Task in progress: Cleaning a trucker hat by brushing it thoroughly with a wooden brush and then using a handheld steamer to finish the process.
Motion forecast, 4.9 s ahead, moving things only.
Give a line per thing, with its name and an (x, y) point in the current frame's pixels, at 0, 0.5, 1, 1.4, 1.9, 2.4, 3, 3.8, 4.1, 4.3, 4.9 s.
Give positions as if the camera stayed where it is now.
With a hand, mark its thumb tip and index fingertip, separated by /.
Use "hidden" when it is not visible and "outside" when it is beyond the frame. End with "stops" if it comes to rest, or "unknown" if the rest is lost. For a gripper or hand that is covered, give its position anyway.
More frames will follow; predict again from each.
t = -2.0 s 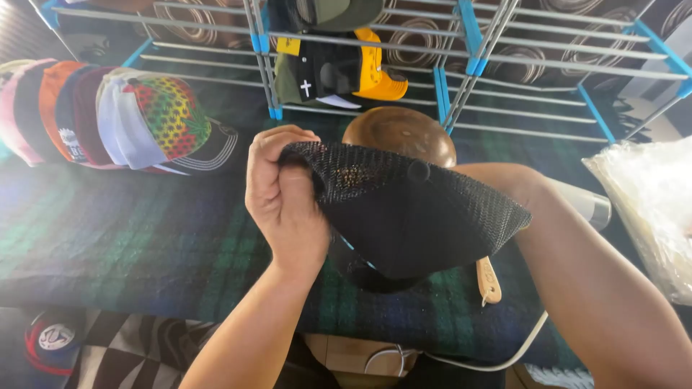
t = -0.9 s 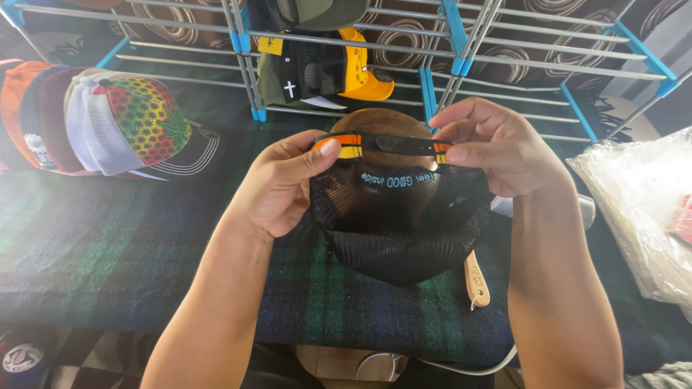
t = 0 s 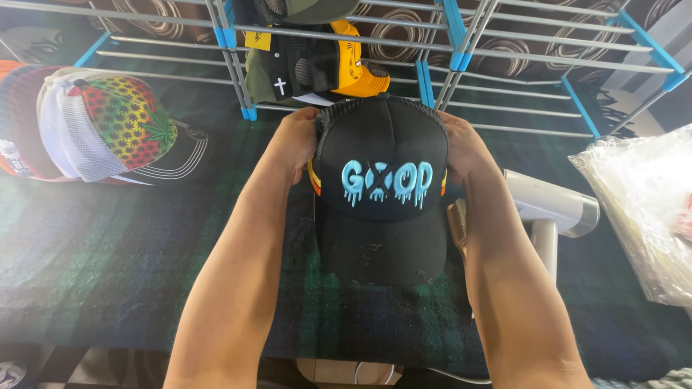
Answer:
black trucker hat with blue GOOD lettering: (381, 189) (378, 204) (376, 202) (379, 205) (378, 208) (378, 206) (378, 205) (376, 214) stops
wooden brush: (457, 227) hidden hidden hidden hidden hidden (463, 226) (374, 101) (399, 105) (419, 109) (433, 133)
left hand: (333, 113)/(337, 120) (320, 112)/(335, 128) (320, 125)/(338, 116) (345, 112)/(363, 119) (356, 106)/(371, 116) (331, 104)/(346, 125) (302, 170)/(298, 174) (319, 221)/(314, 200) stops
right hand: (422, 111)/(409, 111) (441, 142)/(422, 142) (445, 131)/(413, 112) (451, 147)/(416, 142) (455, 151)/(423, 156) (450, 140)/(414, 160) (468, 267)/(483, 241) (411, 91)/(409, 92) (425, 140)/(432, 141) (471, 124)/(467, 107) (433, 142)/(425, 156)

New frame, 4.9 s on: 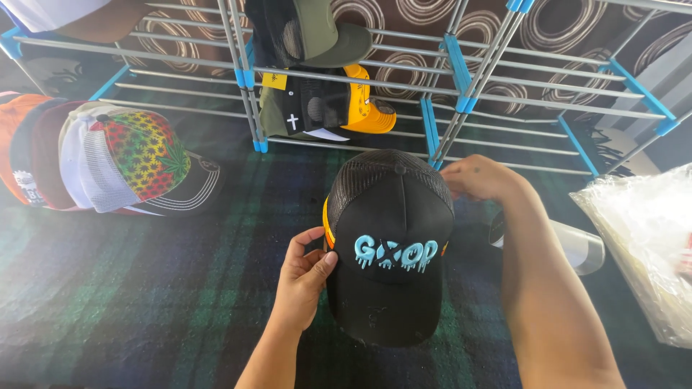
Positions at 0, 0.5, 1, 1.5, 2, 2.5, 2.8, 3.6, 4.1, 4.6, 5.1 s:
wooden brush: (444, 170) (454, 188) (468, 205) (447, 187) (408, 136) (406, 138) (455, 130) (471, 222) (462, 253) (445, 168) (455, 205)
right hand: (444, 179)/(435, 191) (489, 197)/(477, 193) (488, 238)/(480, 229) (474, 218)/(456, 192) (442, 142)/(431, 141) (442, 146)/(429, 145) (483, 165)/(476, 154) (480, 274)/(484, 245) (460, 303)/(472, 272) (475, 193)/(467, 186) (482, 222)/(460, 206)

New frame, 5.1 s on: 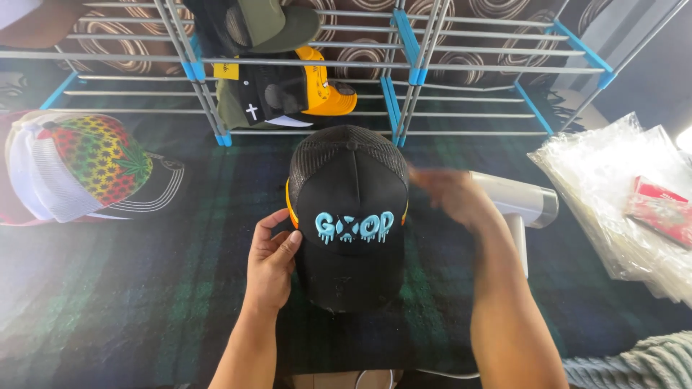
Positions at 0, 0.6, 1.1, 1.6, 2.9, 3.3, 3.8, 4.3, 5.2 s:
wooden brush: (414, 174) (405, 143) (431, 211) (425, 214) hidden (417, 208) (345, 117) (387, 58) (337, 120)
left hand: (300, 232)/(290, 209) (296, 235)/(286, 213) (298, 232)/(288, 209) (294, 233)/(287, 214) (299, 233)/(289, 210) (299, 234)/(290, 210) (298, 232)/(289, 210) (294, 183)/(291, 158) (319, 130)/(321, 127)
right hand: (440, 186)/(420, 175) (441, 152)/(427, 149) (458, 256)/(450, 226) (440, 254)/(437, 232) (414, 188)/(408, 177) (431, 225)/(426, 218) (378, 115)/(376, 114) (404, 129)/(424, 97) (411, 172)/(410, 164)

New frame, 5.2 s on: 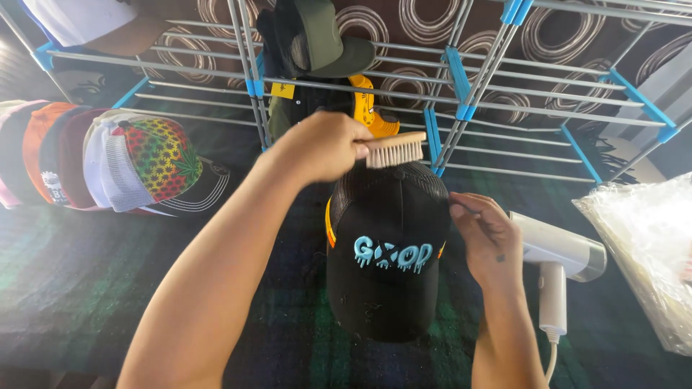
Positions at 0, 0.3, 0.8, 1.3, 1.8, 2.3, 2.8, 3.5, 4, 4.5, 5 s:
wooden brush: (387, 147) (321, 192) (366, 142) (370, 158) (348, 163) (300, 210) (344, 220) (359, 155) (320, 176) (326, 228) (357, 175)
left hand: (369, 155)/(371, 152) (308, 194)/(312, 193) (341, 152)/(339, 156) (337, 170)/(347, 170) (321, 196)/(324, 173) (294, 249)/(283, 227) (325, 269)/(316, 242) (323, 170)/(340, 160) (304, 217)/(302, 194) (318, 275)/(306, 247) (321, 208)/(330, 184)
right hand: (455, 206)/(454, 198) (450, 210)/(446, 202) (456, 206)/(448, 201) (456, 217)/(455, 194) (452, 216)/(448, 192) stops

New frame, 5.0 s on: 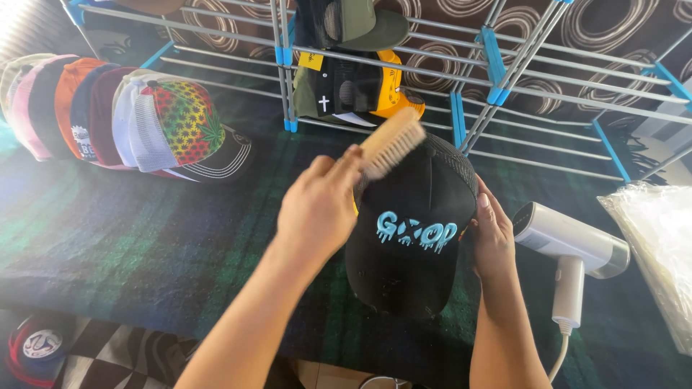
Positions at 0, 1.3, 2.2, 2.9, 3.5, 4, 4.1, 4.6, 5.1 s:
wooden brush: (386, 147) (319, 210) (370, 124) (345, 165) (342, 162) (367, 141) (346, 161) (367, 153) (341, 203)
left hand: (347, 179)/(358, 155) (300, 237)/(300, 217) (338, 133)/(348, 129) (334, 163)/(337, 165) (329, 161)/(331, 160) (346, 143)/(350, 147) (334, 167)/(339, 164) (336, 184)/(342, 158) (340, 241)/(332, 224)

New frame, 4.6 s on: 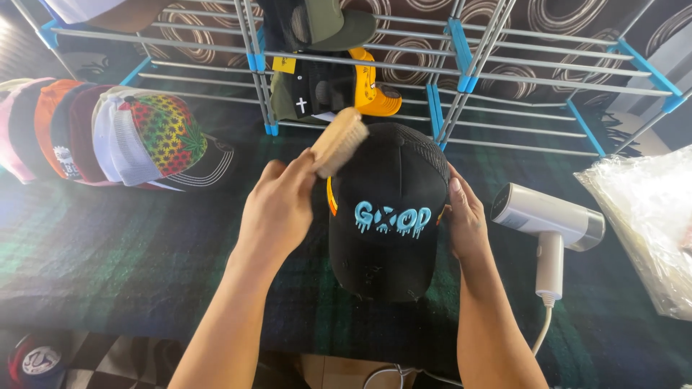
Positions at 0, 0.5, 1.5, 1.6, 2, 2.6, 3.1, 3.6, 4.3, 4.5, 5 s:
wooden brush: (335, 147) (318, 197) (345, 143) (318, 163) (343, 174) (347, 173) (380, 126) (335, 149) (350, 131) (316, 174) (353, 118)
left hand: (309, 179)/(312, 154) (320, 234)/(312, 219) (312, 175)/(331, 149) (296, 201)/(296, 178) (316, 220)/(315, 193) (315, 217)/(317, 190) (342, 138)/(360, 126) (324, 150)/(331, 151) (324, 135)/(329, 141) (297, 166)/(308, 170) (317, 129)/(329, 131)

